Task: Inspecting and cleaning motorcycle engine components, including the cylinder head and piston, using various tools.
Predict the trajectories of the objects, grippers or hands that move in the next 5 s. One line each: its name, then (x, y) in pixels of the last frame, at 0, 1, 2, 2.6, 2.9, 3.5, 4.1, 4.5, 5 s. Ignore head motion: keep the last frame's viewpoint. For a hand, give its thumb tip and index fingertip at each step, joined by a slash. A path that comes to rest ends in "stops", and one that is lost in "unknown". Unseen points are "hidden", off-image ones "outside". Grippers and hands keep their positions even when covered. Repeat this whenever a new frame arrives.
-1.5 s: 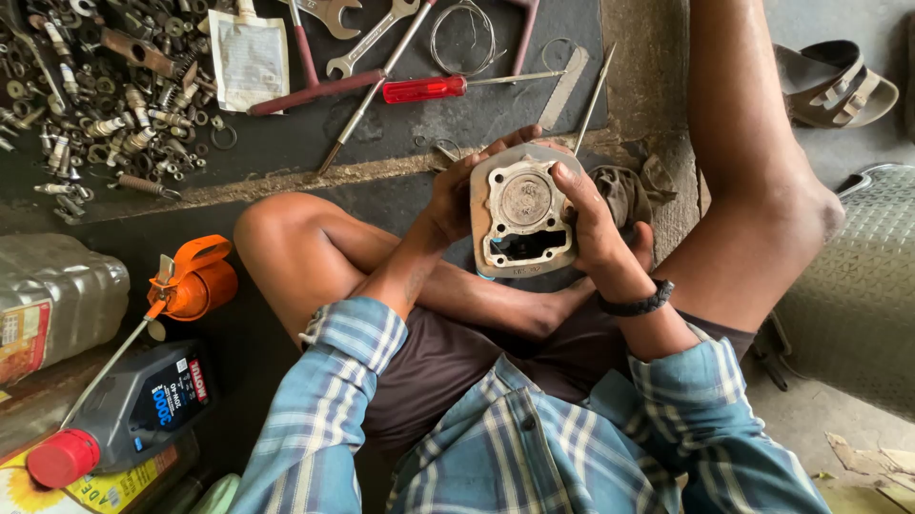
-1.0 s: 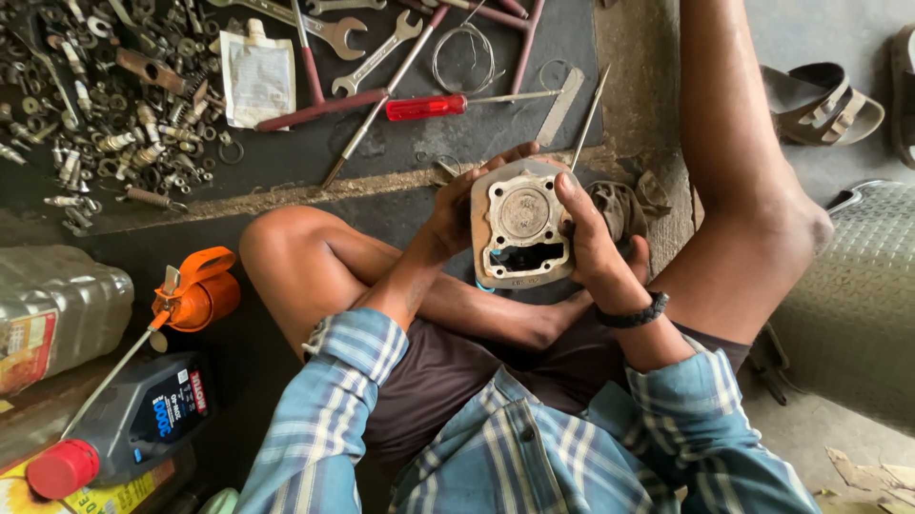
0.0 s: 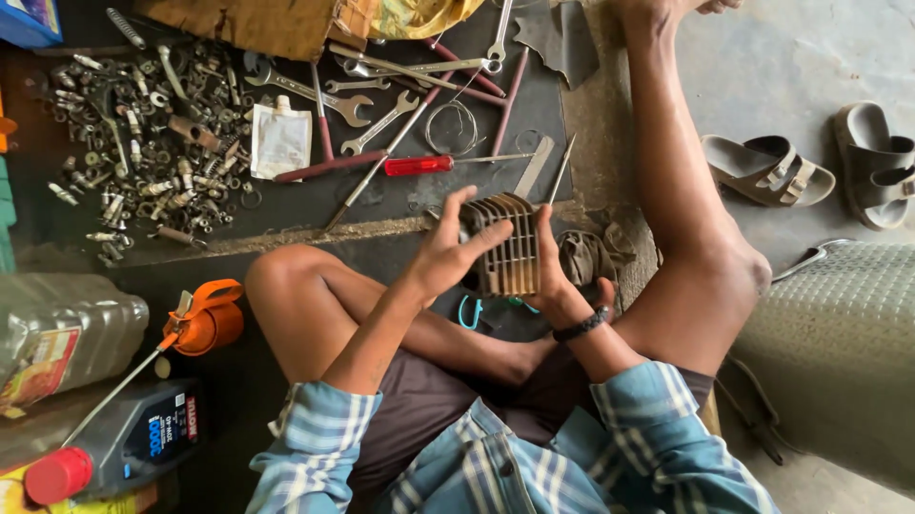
finned metal cylinder block: (503, 246) (528, 270) (440, 246) (448, 234) (419, 210) (421, 198) (423, 195) (425, 197) (433, 206)
round metal piston: hidden hidden (454, 227) (462, 217) (427, 196) (424, 190) (415, 182) (414, 184) (430, 193)
long green-handled screwdriver: (555, 186) (555, 186) (555, 186) (555, 186) (555, 186) (555, 186) (539, 219) (545, 220) (550, 220)
left hand: (503, 227)/(475, 190) (485, 247)/(507, 203) (387, 231)/(434, 212) (404, 215)/(443, 207) (376, 198)/(406, 189) (378, 186)/(404, 180) (425, 208)/(398, 160) (428, 202)/(407, 165) (437, 213)/(409, 179)
right hand: (550, 206)/(488, 215) (567, 205)/(505, 214) (453, 255)/(466, 215) (465, 231)/(472, 206) (418, 215)/(437, 179) (420, 209)/(435, 171) (547, 151)/(552, 143) (571, 153)/(575, 149) (517, 171)/(520, 164)

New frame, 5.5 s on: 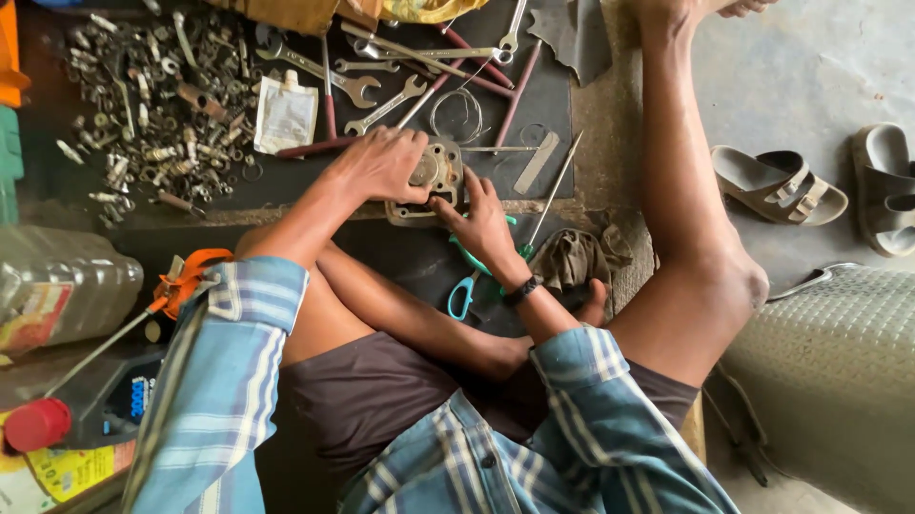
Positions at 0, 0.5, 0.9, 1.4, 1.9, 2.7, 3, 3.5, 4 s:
finned metal cylinder block: (426, 183) (429, 181) (430, 181) (431, 188) (420, 186) (402, 185) stops
round metal piston: (425, 168) (426, 169) (428, 168) (432, 175) (415, 175) (400, 175) stops
left hand: (429, 193)/(411, 150) (422, 200)/(420, 153) (430, 192)/(424, 153) (430, 199)/(430, 158) (424, 192)/(400, 148) (357, 138)/(359, 125) (414, 245)/(390, 131) stops
right hand: (435, 201)/(468, 162) (436, 206)/(459, 167) (439, 202)/(466, 163) (434, 208)/(466, 173) (451, 199)/(475, 168) (500, 163)/(519, 150) (391, 217)/(405, 146) (399, 206)/(403, 157) (397, 202)/(398, 154)

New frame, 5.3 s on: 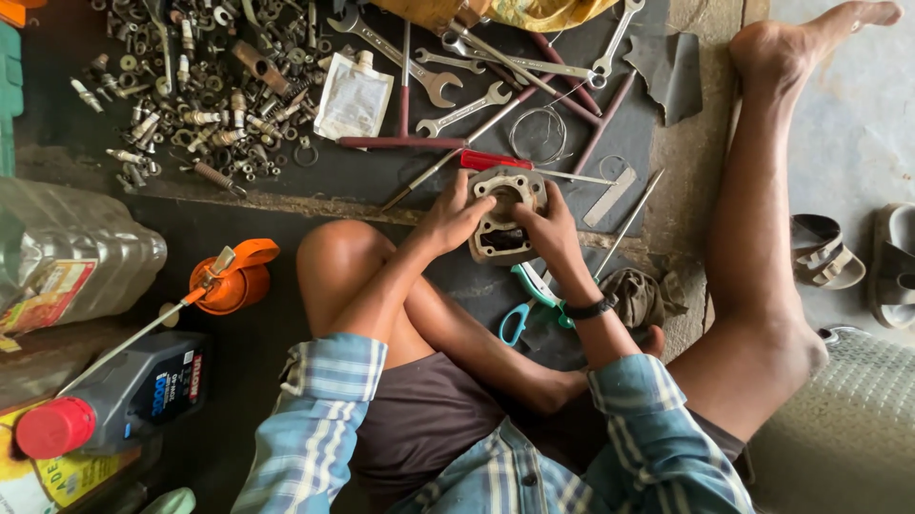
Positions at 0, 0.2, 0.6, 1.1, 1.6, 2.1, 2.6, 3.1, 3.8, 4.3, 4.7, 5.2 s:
finned metal cylinder block: (505, 214) (504, 215) (506, 213) (505, 212) (502, 216) (507, 213) (508, 210) (528, 234) (530, 237) (532, 237) (529, 230) (443, 180)
round metal piston: (503, 201) (503, 204) hidden hidden hidden (505, 201) (507, 199) hidden hidden hidden (521, 209) (521, 209)
long green-handled screwdriver: (619, 238) (619, 238) (619, 238) (619, 238) (619, 238) (613, 245) (658, 230) (616, 288) (615, 297) (596, 303) (648, 279) (633, 227)
left hand: (492, 198)/(476, 169) (500, 194)/(473, 177) (501, 192)/(481, 207) (493, 183)/(477, 212) (490, 184)/(478, 200) (487, 175)/(477, 195) (476, 186)/(482, 198) (494, 203)/(498, 198) (499, 205)/(506, 206) (497, 207)/(510, 207) (494, 199)/(499, 227) (440, 168)/(405, 152)
right hand: (517, 206)/(533, 179) (506, 207)/(536, 177) (508, 203)/(535, 169) (506, 204)/(532, 167) (510, 197)/(534, 171) (601, 242)/(627, 245) (710, 213)/(708, 207) (580, 260)/(573, 266) (573, 250)/(558, 233) (579, 262)/(563, 242) (700, 286)/(666, 268) (628, 232)/(633, 224)

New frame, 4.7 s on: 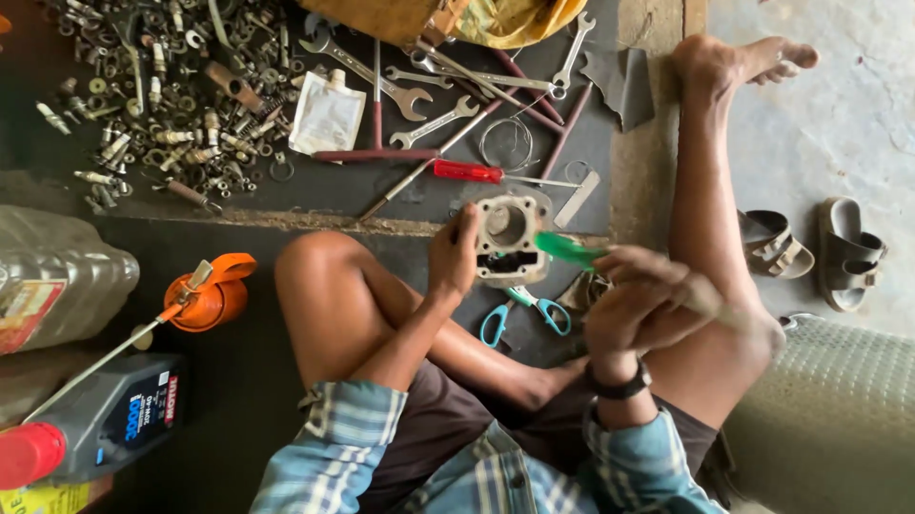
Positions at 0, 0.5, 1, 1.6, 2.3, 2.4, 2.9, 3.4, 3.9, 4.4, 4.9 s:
finned metal cylinder block: (508, 238) (421, 194) (416, 191) (423, 192) (413, 206) stops
round metal piston: (502, 223) (502, 223) (502, 223) (502, 223) (502, 223) (502, 223) (502, 223) (502, 223) (502, 223) (503, 208) (516, 244)
long green-handled screwdriver: (643, 277) (607, 235) (600, 224) stops
dirty brown rag: (583, 293) (583, 293) (583, 293) (620, 294) (605, 218) (547, 214) (587, 226) (505, 201) (592, 274) stops
left hand: (472, 210)/(478, 237) (418, 182)/(382, 167) (454, 202)/(395, 169) (461, 185)/(401, 152) (433, 206)/(510, 183) (454, 208)/(504, 186) (533, 285)/(573, 266) (477, 198)/(483, 199) (507, 241)/(495, 191) (479, 195)/(503, 197) (489, 241)/(526, 200)
right hand: (673, 284)/(640, 268) (600, 236)/(604, 229) (556, 228)/(580, 214) (591, 248)/(620, 234) (580, 224)/(581, 189) (547, 227)/(550, 194) (606, 213)/(601, 198) (491, 260)/(494, 223) (609, 251)/(597, 226) (581, 200)/(592, 161) (582, 202)/(598, 184)

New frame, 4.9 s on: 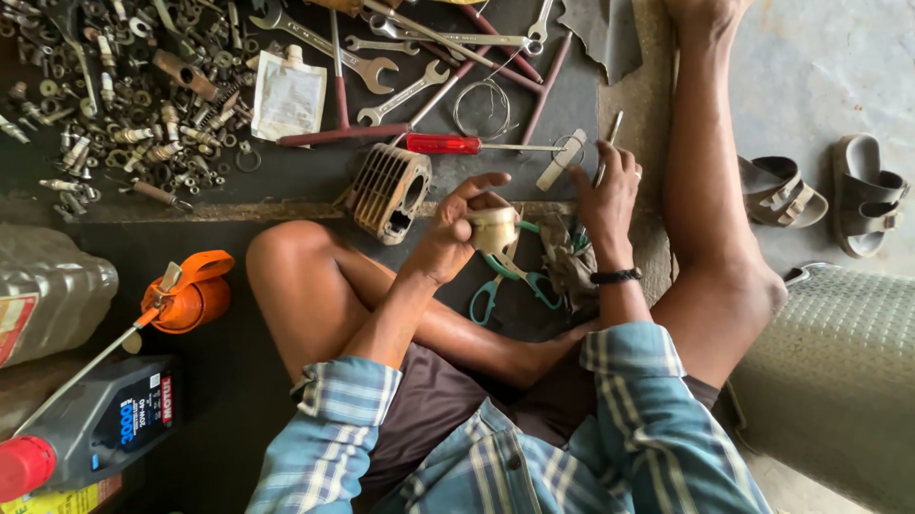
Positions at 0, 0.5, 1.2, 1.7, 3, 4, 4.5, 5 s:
round metal piston: (493, 228) (491, 229) (493, 219) (492, 196) (474, 265) (454, 189) (443, 172) (406, 169)
thin metal piston ring: (568, 150) (568, 150) (527, 178) (499, 196) hidden (522, 205) stops
left hand: (462, 229)/(506, 177) (466, 228)/(508, 177) (468, 222)/(503, 173) (453, 186)/(494, 166) (465, 178)/(486, 189) (446, 185)/(458, 169) (457, 183)/(452, 166) (392, 165)/(414, 138)
right hand: (575, 170)/(592, 149) (572, 163)/(591, 141) (606, 153)/(610, 152) (524, 202)/(517, 168) (540, 185)/(537, 163) (513, 206)/(514, 190) (544, 191)/(551, 182) (531, 197)/(539, 195)

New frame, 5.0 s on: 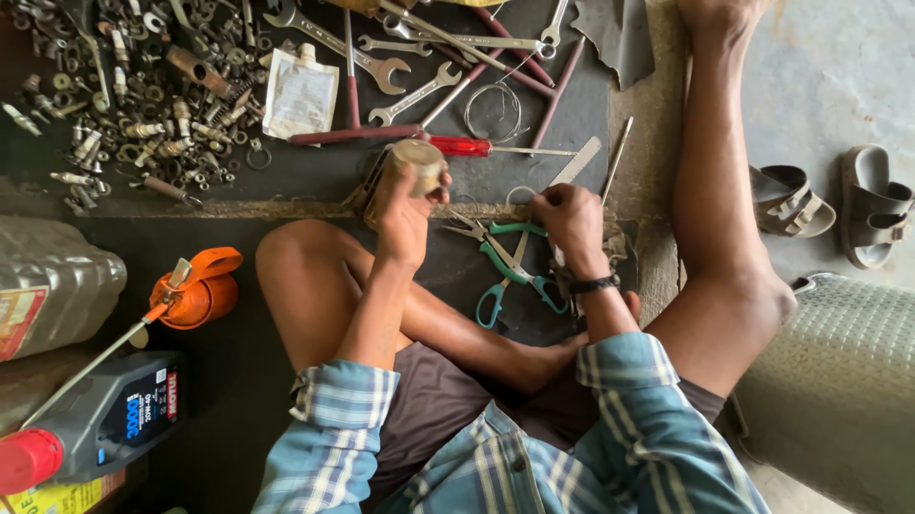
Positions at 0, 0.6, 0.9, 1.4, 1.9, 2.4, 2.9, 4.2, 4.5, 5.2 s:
round metal piston: (416, 167) (485, 187) (490, 205) (483, 208) (492, 190) (485, 189) (486, 190) stops
thin metal piston ring: (523, 203) (540, 183) (514, 190) (511, 187) (503, 189) (556, 183) (570, 207) (548, 231) (541, 235) (505, 235)
left hand: (400, 163)/(423, 136) (477, 187)/(483, 161) (486, 194)/(500, 178) (486, 193)/(497, 185) (482, 206)/(487, 169) (474, 194)/(485, 165) (473, 192)/(486, 166) (474, 192)/(492, 172) stops
right hand: (536, 198)/(544, 197) (557, 177)/(551, 170) (541, 185)/(536, 177) (539, 191)/(533, 178) (529, 195)/(525, 181) (544, 219)/(543, 188) (553, 222)/(552, 201) (539, 239)/(537, 220) (530, 236)/(530, 228) (518, 229)/(506, 208)

